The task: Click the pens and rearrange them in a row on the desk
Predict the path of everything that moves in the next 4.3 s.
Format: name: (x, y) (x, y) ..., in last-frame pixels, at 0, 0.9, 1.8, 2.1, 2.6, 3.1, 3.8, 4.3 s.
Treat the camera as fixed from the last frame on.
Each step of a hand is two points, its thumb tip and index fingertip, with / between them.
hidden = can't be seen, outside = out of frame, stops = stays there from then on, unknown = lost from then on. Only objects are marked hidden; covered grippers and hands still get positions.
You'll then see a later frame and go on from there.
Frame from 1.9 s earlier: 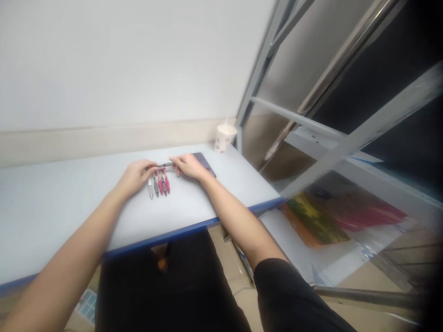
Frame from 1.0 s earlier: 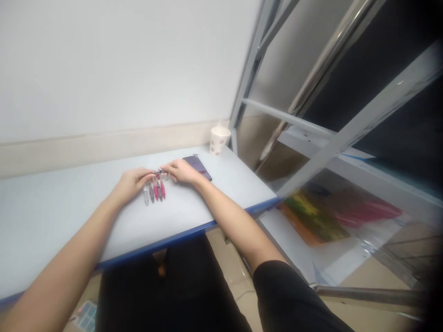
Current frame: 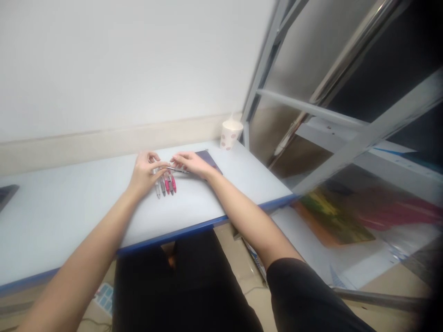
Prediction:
black and clear click pen: (176, 169) (185, 173) (184, 176) (182, 178) (182, 176) (182, 179) (183, 174) (184, 178)
left hand: (167, 168)/(170, 166) (161, 164)/(167, 159) (175, 176)/(171, 173) (176, 175)/(170, 175) (166, 162)/(160, 176) (165, 168)/(167, 165) (173, 177)/(169, 182) (173, 175)/(170, 183)
right hand: (171, 156)/(171, 163) (174, 162)/(172, 159) (176, 159)/(176, 161) (175, 160)/(176, 162) (176, 158)/(176, 158) (174, 158)/(175, 160) (178, 154)/(178, 155) (176, 158)/(178, 161)

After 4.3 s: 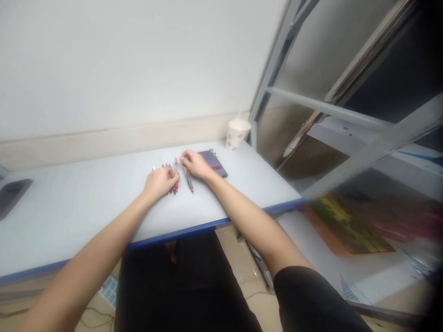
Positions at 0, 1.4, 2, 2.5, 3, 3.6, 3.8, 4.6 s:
red click pen: (176, 174) (156, 156) (162, 158) (171, 164) (173, 168) (177, 167) (173, 168) (184, 149)
left hand: (177, 174)/(174, 182) (164, 157)/(158, 158) (160, 153)/(156, 154) (169, 168)/(164, 174) (168, 168)/(167, 179) (168, 168)/(167, 178) (166, 167)/(167, 177) (167, 168)/(168, 173)
right hand: (180, 158)/(182, 161) (184, 159)/(182, 161) (167, 154)/(184, 167) (171, 158)/(185, 173) (174, 167)/(179, 171) (175, 170)/(178, 169) (173, 168)/(177, 169) (186, 141)/(189, 141)

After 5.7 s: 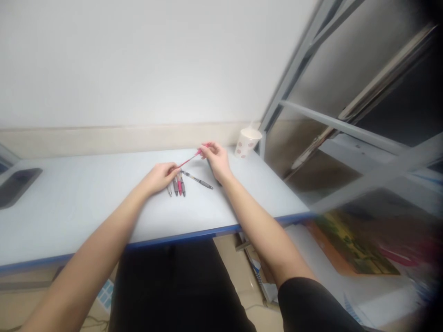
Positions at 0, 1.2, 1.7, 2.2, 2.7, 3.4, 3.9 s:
red click pen: (194, 156) (193, 159) (186, 161) (182, 167) (182, 169) (185, 167) (182, 164)
right hand: (200, 146)/(201, 147) (198, 147)/(202, 150) (192, 155)/(193, 156) (186, 164)/(188, 164) (187, 164)/(191, 173) (189, 160)/(194, 168) (187, 161)/(191, 168)

